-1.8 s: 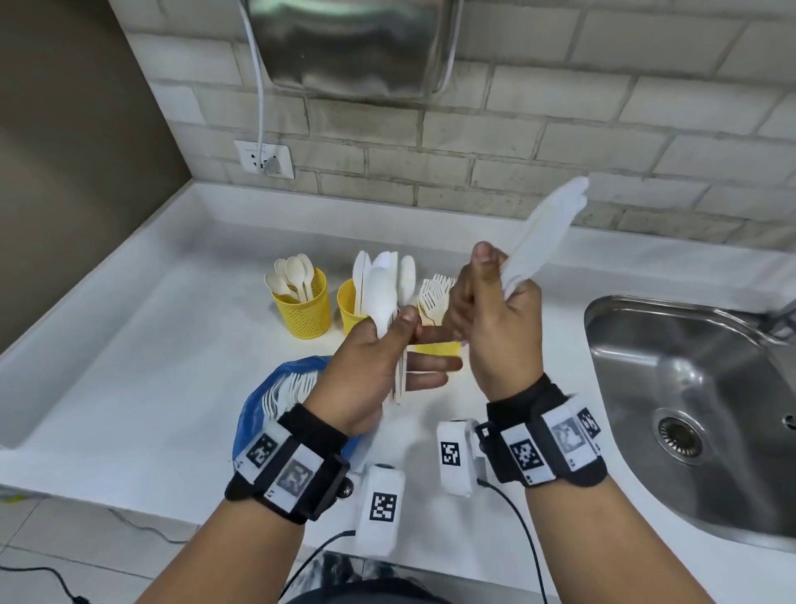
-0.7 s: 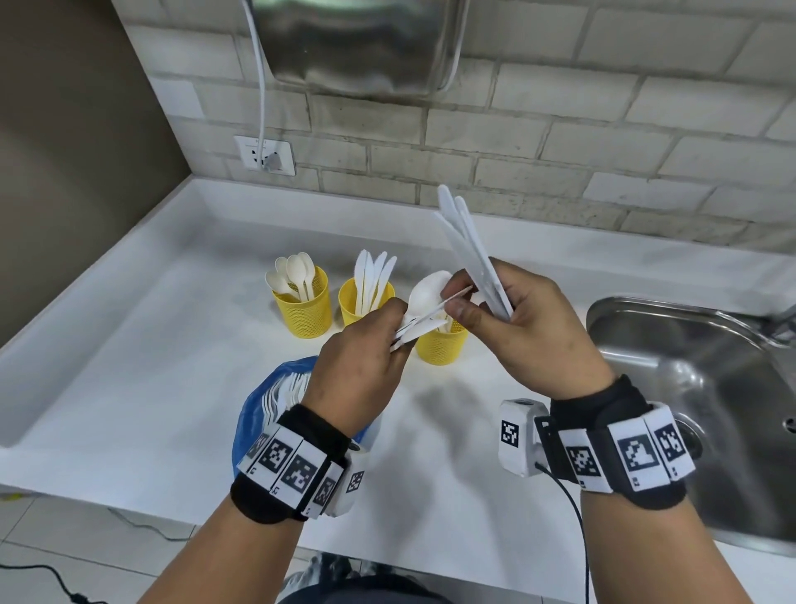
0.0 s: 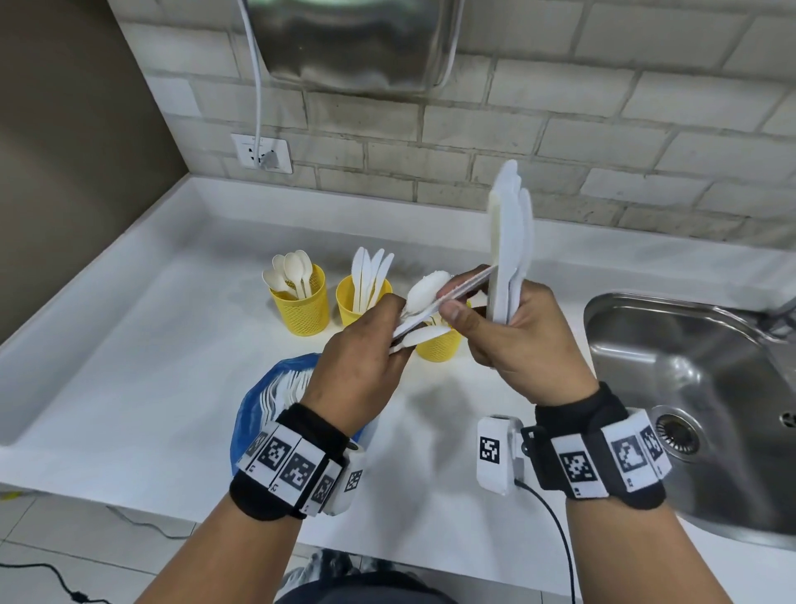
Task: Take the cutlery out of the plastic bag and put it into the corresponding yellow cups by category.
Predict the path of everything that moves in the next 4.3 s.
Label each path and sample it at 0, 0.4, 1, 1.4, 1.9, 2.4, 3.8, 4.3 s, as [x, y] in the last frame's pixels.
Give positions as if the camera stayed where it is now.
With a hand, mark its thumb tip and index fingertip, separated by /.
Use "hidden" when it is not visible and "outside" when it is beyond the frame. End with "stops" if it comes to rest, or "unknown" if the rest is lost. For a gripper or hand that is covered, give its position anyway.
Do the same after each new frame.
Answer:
bunch of white plastic knives: [509, 244] [609, 264] [602, 260] [488, 244] [439, 260] [456, 236] [404, 238] [358, 272]
small bunch of white plastic spoons: [417, 316] [408, 308] [402, 314] [409, 336] [400, 339] [340, 316] [247, 284] [255, 277]
left hand: [416, 338]/[407, 323] [418, 320]/[410, 325] [405, 296]/[431, 328] [417, 305]/[460, 341] [447, 360]/[442, 368] [356, 298]/[346, 338] [268, 280]/[273, 288] [258, 267]/[268, 286]
right hand: [447, 303]/[449, 307] [572, 247]/[567, 252] [576, 248]/[552, 260] [448, 275]/[445, 280] [402, 310]/[410, 313] [410, 241]/[409, 263] [378, 236]/[370, 257] [342, 274]/[363, 270]

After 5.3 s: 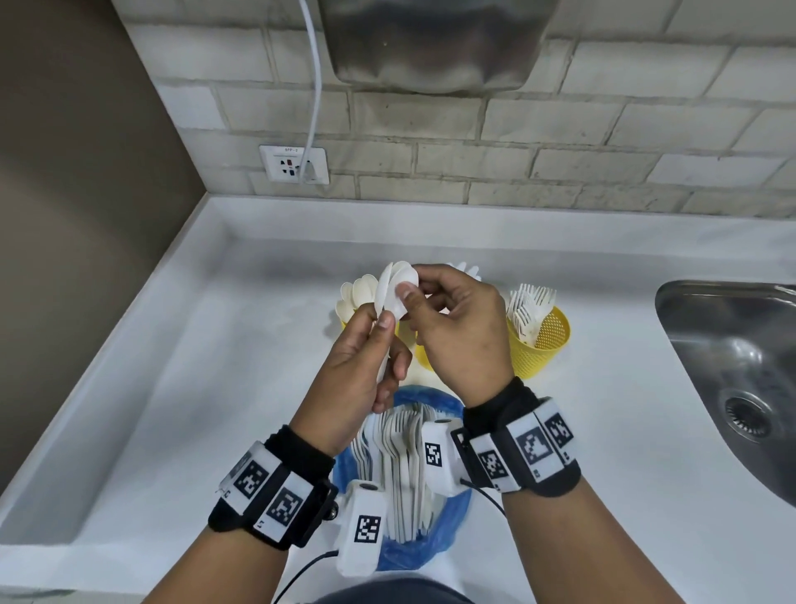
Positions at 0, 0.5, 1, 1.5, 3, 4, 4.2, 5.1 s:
small bunch of white plastic spoons: [391, 314] [390, 313] [381, 295] [359, 260] [375, 309] hidden hidden hidden
blue plastic bag of cutlery: [403, 479] [403, 479] [403, 479] [403, 479] [403, 479] [420, 484] [426, 491] [424, 500]
left hand: [390, 314]/[410, 311] [389, 314]/[412, 321] [400, 307]/[394, 296] [370, 261]/[366, 255] [369, 344]/[373, 338] [376, 477]/[360, 483] [373, 482]/[349, 487] [392, 470]/[372, 495]
right hand: [408, 288]/[403, 279] [387, 280]/[381, 265] [362, 263]/[352, 254] [403, 237]/[401, 224] [445, 339]/[438, 342] [445, 498]/[452, 517] [460, 498]/[476, 522] [445, 460]/[465, 486]

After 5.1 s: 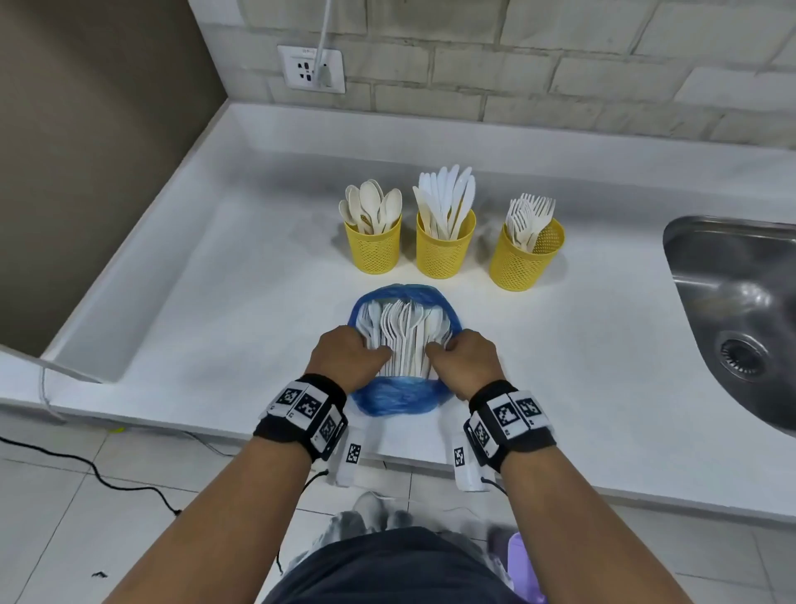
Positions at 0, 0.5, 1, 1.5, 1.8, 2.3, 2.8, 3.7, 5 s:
large bunch of mixed white cutlery: [403, 339] [397, 338] [395, 335] [397, 329] [397, 321] [409, 320] [409, 328] [402, 326] [380, 295]
left hand: [383, 350]/[363, 363] [377, 350]/[359, 357] [376, 334]/[360, 350] [385, 342]/[377, 337] [378, 331]/[367, 332] [414, 329]/[414, 310] [418, 345]/[416, 328] [408, 339]/[411, 326] [408, 298]/[410, 284]
right hand: [431, 345]/[446, 366] [426, 345]/[439, 363] [424, 347]/[436, 359] [415, 340]/[430, 340] [415, 334]/[422, 334] [413, 330]/[410, 309] [414, 327]/[406, 317] [415, 324]/[419, 328] [380, 351]/[378, 313]

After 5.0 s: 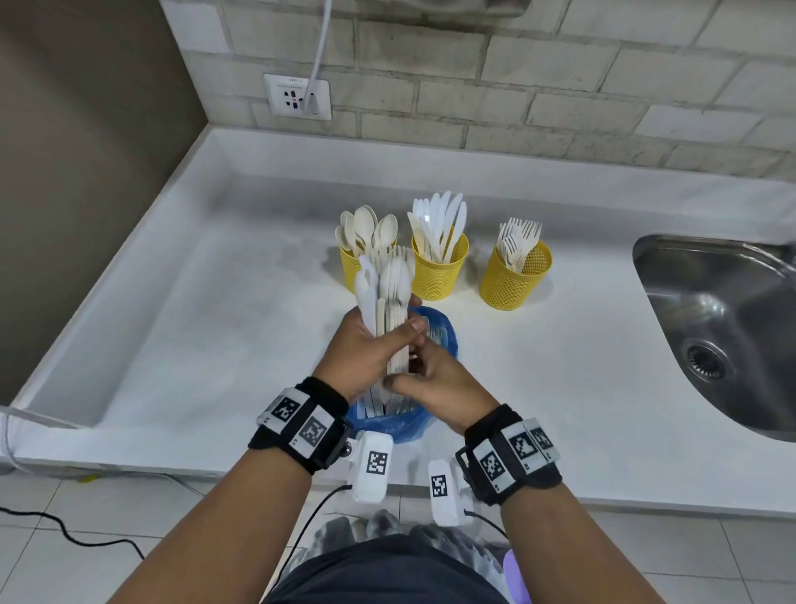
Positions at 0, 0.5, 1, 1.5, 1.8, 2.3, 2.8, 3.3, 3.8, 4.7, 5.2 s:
large bunch of mixed white cutlery: [387, 321] [413, 317] [415, 300] [409, 299] [407, 298] [396, 304] [419, 295] [458, 284] [470, 274] [480, 267] [492, 270]
left hand: [416, 323]/[418, 309] [446, 328]/[445, 308] [443, 313]/[448, 309] [443, 311]/[438, 302] [439, 315]/[442, 309] [429, 318]/[425, 296] [447, 303]/[447, 283] [488, 292]/[492, 271] [498, 292]/[497, 278] [502, 294]/[499, 283] [505, 301]/[510, 293]
right hand: [388, 377]/[383, 338] [393, 332]/[388, 310] [386, 345]/[377, 316] [408, 345]/[397, 290] [405, 349]/[388, 311] [456, 297]/[446, 256] [476, 283]/[469, 261] [511, 266]/[509, 262] [543, 217]/[530, 188] [521, 216]/[517, 211] [539, 200]/[532, 197]

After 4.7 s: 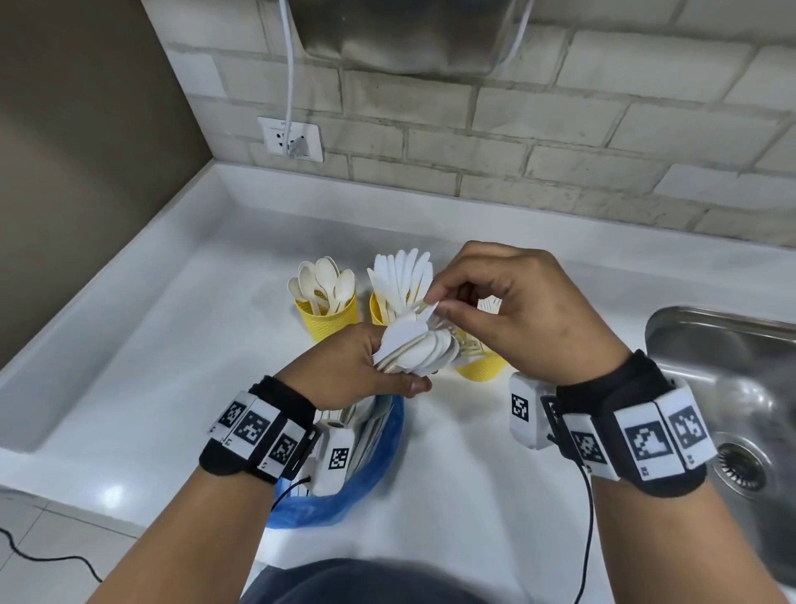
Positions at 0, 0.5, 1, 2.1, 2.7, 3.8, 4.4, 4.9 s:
large bunch of mixed white cutlery: [408, 350] [421, 354] [421, 361] [433, 317] [408, 281] [409, 285] [408, 281] [412, 301]
few white plastic knives: hidden [445, 307] [453, 298] [639, 221] [492, 243] [509, 241] [556, 239] [608, 255]
left hand: [428, 385]/[429, 370] [430, 394]/[438, 385] [429, 402]/[443, 395] [441, 346]/[441, 346] [425, 298]/[419, 281] [417, 312]/[407, 292] [415, 312]/[412, 300] [439, 318]/[450, 313]
right hand: [442, 305]/[432, 301] [463, 289]/[455, 285] [456, 300]/[440, 290] [696, 176]/[652, 193] [450, 275]/[453, 278] [455, 258]/[457, 267] [515, 228]/[482, 247] [630, 221]/[597, 232]

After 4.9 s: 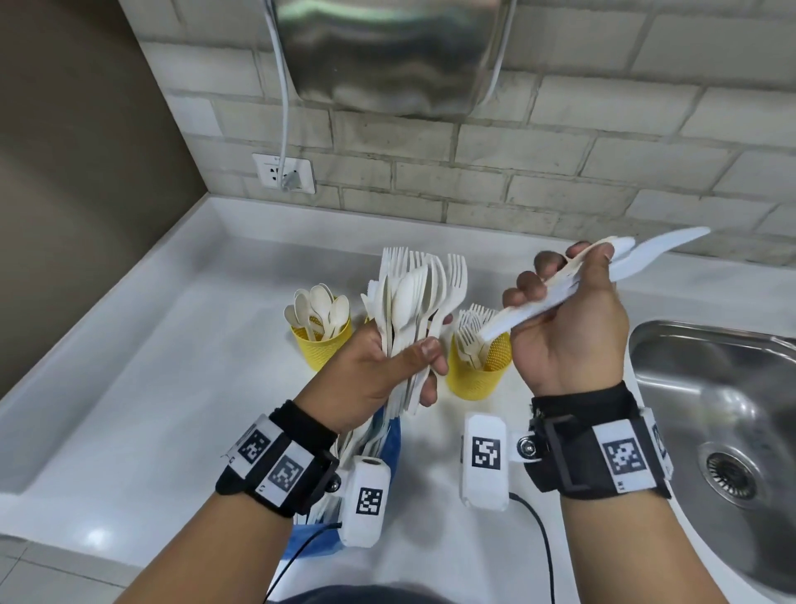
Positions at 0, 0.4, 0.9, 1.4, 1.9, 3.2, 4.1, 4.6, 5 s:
large bunch of mixed white cutlery: [407, 324] [399, 307] [395, 310] [394, 312] [396, 324] [379, 347] [341, 325] [352, 317] [359, 317]
few white plastic knives: [585, 276] [503, 234] [500, 233] [606, 253] [599, 271] [456, 288] [483, 267] [405, 293] hidden
left hand: [433, 340]/[443, 334] [414, 326]/[416, 314] [402, 328]/[404, 303] [411, 331]/[413, 332] [424, 333]/[431, 350] [400, 317]/[426, 317] [367, 312]/[381, 316] [381, 321]/[397, 313] [387, 322]/[403, 308]
right hand: [602, 245]/[573, 256] [442, 263]/[442, 283] [442, 262]/[447, 288] [573, 234]/[548, 254] [585, 244]/[561, 254] [410, 294]/[414, 331] [459, 261]/[453, 289] [389, 295]/[411, 306] [408, 282]/[399, 274]

